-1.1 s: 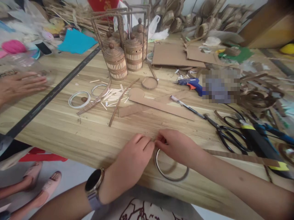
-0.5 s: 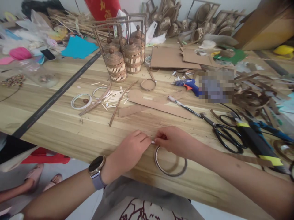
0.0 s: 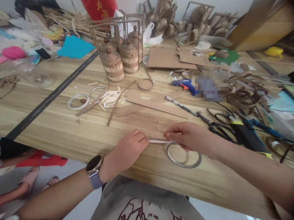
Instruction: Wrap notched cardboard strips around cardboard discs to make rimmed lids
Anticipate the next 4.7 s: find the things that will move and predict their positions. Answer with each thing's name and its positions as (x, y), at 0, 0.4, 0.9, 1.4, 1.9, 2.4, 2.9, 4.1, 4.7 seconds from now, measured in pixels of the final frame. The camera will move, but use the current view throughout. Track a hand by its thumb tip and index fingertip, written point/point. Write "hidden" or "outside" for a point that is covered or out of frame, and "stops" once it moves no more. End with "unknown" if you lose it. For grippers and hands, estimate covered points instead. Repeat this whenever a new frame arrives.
notched cardboard strip: (216, 152) (177, 142) (177, 142) (176, 142) (176, 142) (175, 143) (177, 143) (194, 153) (194, 154)
thin roll of double-sided tape: (183, 154) (210, 157) (208, 160) (208, 160) (207, 159) (206, 159) (205, 160) (229, 172) (232, 176)
left hand: (147, 143)/(147, 146) (146, 142)/(147, 146) (145, 143)/(148, 146) (145, 143)/(148, 145) (144, 144)/(147, 146) (152, 144)/(153, 146) (167, 148)/(165, 150) (162, 152)/(169, 152) (160, 151)/(170, 152)
right hand: (165, 137)/(167, 142) (181, 148)/(190, 151) (181, 144)/(190, 149) (181, 143)/(189, 149) (182, 143)/(191, 149) (182, 143)/(190, 150) (183, 143)/(191, 152) (201, 157)/(210, 160) (203, 156)/(211, 162)

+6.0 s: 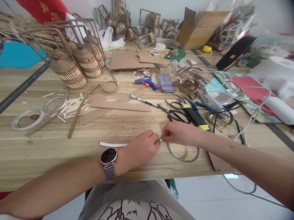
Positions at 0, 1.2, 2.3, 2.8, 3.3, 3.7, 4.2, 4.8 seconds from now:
notched cardboard strip: (160, 139) (161, 140) (116, 144) (117, 137) (120, 134) (120, 134) (119, 134) (104, 133)
thin roll of double-sided tape: (183, 149) (189, 151) (177, 137) (179, 131) hidden hidden hidden (156, 121)
left hand: (155, 145)/(155, 146) (155, 145)/(160, 143) (159, 129)/(160, 134) (156, 128)/(158, 136) (156, 130)/(154, 135) (156, 130)/(153, 136) (155, 130)/(152, 136) (143, 126)/(143, 127)
right hand: (165, 139)/(169, 142) (173, 139)/(175, 141) (170, 129)/(169, 133) (174, 131)/(174, 132) (175, 133)/(176, 134) (175, 133)/(176, 136) (174, 131)/(176, 137) (153, 121)/(156, 127)

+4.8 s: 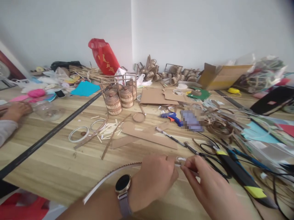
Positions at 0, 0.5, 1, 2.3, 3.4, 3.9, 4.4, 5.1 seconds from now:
notched cardboard strip: (133, 164) (133, 160) (133, 160) (130, 164) (156, 165) (169, 159) (221, 188) (201, 183)
thin roll of double-sided tape: (188, 166) (179, 159) (179, 160) (193, 176) (192, 172) stops
left hand: (172, 167)/(171, 168) (163, 161)/(166, 164) (161, 160)/(163, 167) (168, 159)/(164, 171) (150, 161)/(148, 173) (149, 155)/(147, 166) (158, 159)/(162, 158) (160, 163)/(161, 170)
right hand: (186, 166)/(189, 174) (179, 157)/(181, 164) (177, 157)/(181, 165) (186, 176)/(185, 175) (206, 170)/(209, 182) (229, 168)/(243, 154) (165, 165)/(164, 171) (167, 163)/(169, 174)

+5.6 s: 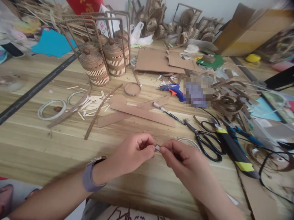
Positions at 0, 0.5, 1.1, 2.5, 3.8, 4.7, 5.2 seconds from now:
notched cardboard strip: (193, 165) (193, 168) (190, 174) (192, 180) (199, 177) (192, 192) (190, 191)
left hand: (153, 149)/(152, 154) (161, 149)/(163, 147) (159, 148)/(159, 148) (157, 149)/(159, 155) (159, 152)/(160, 154) (160, 152)/(161, 148) (160, 152)/(159, 158)
right hand: (161, 147)/(164, 160) (160, 143)/(163, 158) (160, 145)/(158, 149) (159, 146)/(156, 152) (162, 149)/(161, 155) (163, 150)/(165, 157) (161, 149)/(162, 154)

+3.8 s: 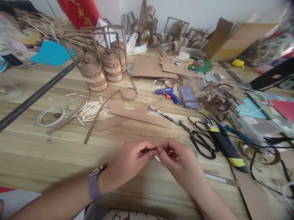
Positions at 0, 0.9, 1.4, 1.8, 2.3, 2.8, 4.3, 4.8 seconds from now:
notched cardboard strip: (193, 172) (186, 187) (184, 185) (181, 186) (184, 185) (185, 185) (183, 187) (183, 189)
left hand: (156, 152)/(157, 154) (156, 152)/(157, 148) (156, 151)/(156, 158) (158, 154)/(158, 164) (155, 151)/(155, 160) (155, 152)/(156, 161) (156, 151)/(156, 161) (156, 151)/(157, 157)

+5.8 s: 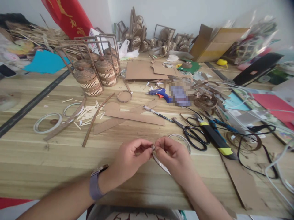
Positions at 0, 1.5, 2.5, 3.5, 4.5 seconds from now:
notched cardboard strip: (177, 178) (173, 142) (172, 152) (197, 169) (192, 149)
white tape backing paper: (161, 164) outside outside hidden hidden
left hand: (151, 149)/(154, 148) (125, 119)/(127, 120) (128, 121)/(133, 123) (134, 139)/(135, 134) (116, 104)/(114, 105)
right hand: (156, 148)/(157, 153) outside (180, 217)/(180, 213) (161, 161)/(159, 164) (152, 151)/(151, 155)

